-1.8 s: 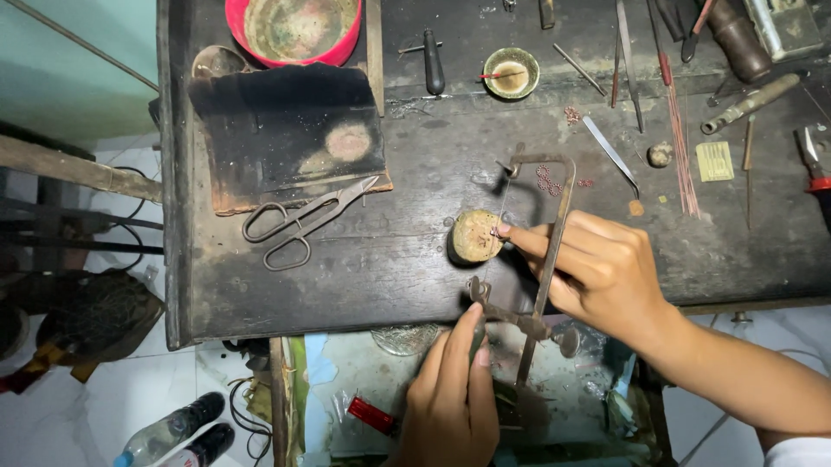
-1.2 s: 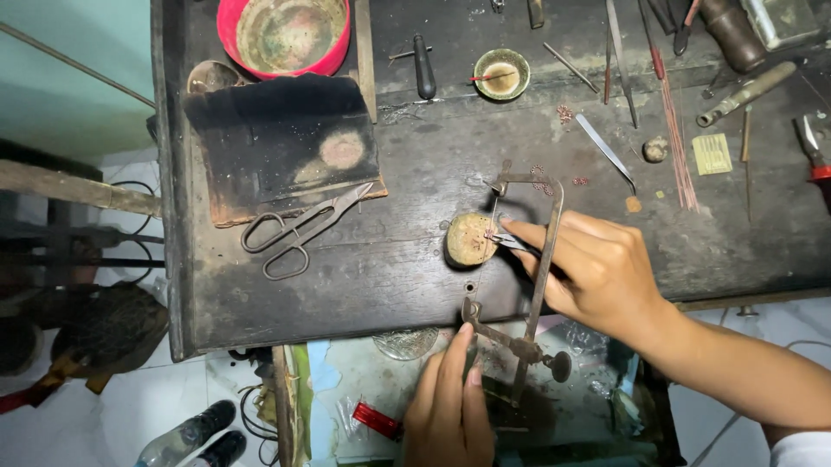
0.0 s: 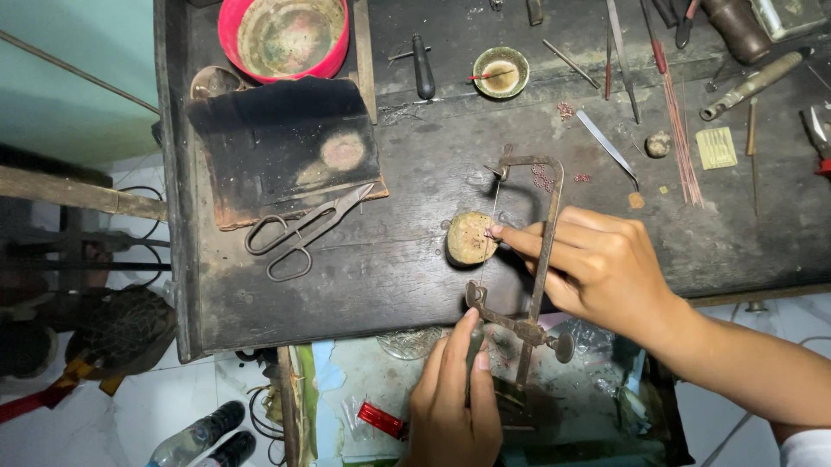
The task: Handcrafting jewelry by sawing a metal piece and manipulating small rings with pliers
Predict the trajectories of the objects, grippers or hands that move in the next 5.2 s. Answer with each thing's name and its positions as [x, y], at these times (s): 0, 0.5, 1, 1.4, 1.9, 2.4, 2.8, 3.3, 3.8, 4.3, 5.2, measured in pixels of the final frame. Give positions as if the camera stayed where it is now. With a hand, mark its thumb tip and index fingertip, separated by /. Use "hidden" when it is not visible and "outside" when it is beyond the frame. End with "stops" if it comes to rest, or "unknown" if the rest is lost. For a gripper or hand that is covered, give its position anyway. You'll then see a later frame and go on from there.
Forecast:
jeweler's saw: [540, 278] [534, 289] [534, 298] [540, 288] [530, 299] [544, 277] [544, 275] [542, 274] [539, 293] [539, 284] [536, 300]
left hand: [477, 356]/[473, 312] [471, 369]/[472, 325] [466, 377]/[471, 334] [472, 372]/[470, 329] [465, 383]/[470, 340] [477, 357]/[473, 312] [480, 356]/[474, 311] [479, 354]/[473, 308] [473, 374]/[473, 330] [477, 363]/[472, 319] [474, 383]/[473, 340]
right hand: [528, 248]/[498, 233] [525, 247]/[501, 231] [542, 252]/[512, 228] [544, 247]/[514, 230] [537, 246]/[512, 230] [539, 250]/[513, 228] [536, 249]/[511, 230] [545, 248]/[511, 230] stops

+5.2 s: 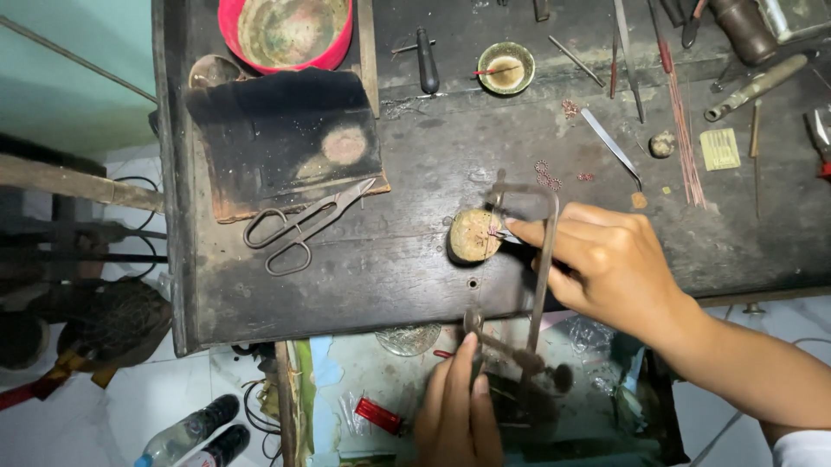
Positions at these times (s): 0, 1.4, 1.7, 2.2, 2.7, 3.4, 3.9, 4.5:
jeweler's saw: [539, 298] [538, 294] [534, 297] [520, 286] [488, 294] [426, 284] [422, 277] [422, 286]

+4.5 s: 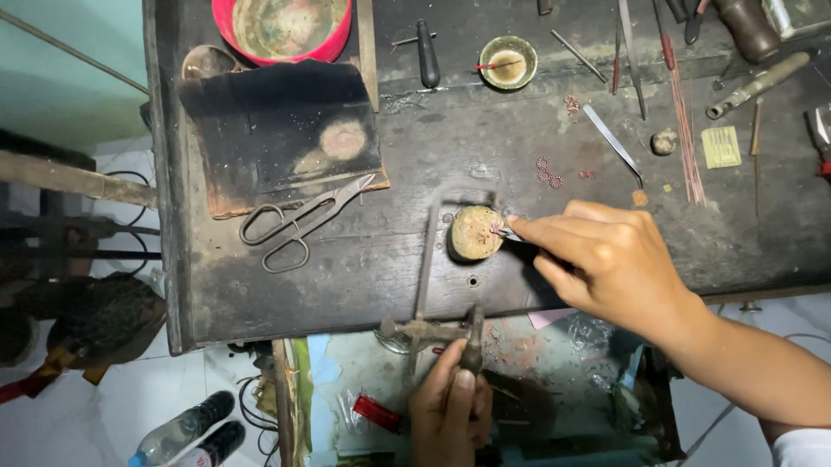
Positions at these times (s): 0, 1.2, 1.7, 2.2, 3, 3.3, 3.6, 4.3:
jeweler's saw: [423, 283] [430, 264] [438, 271] [423, 280] stops
left hand: [467, 370]/[474, 332] [472, 350]/[480, 315] [473, 359]/[473, 327] [464, 366]/[477, 338] [467, 360]/[490, 358] [467, 361]/[492, 352] [466, 365]/[476, 331] [465, 363]/[483, 338]

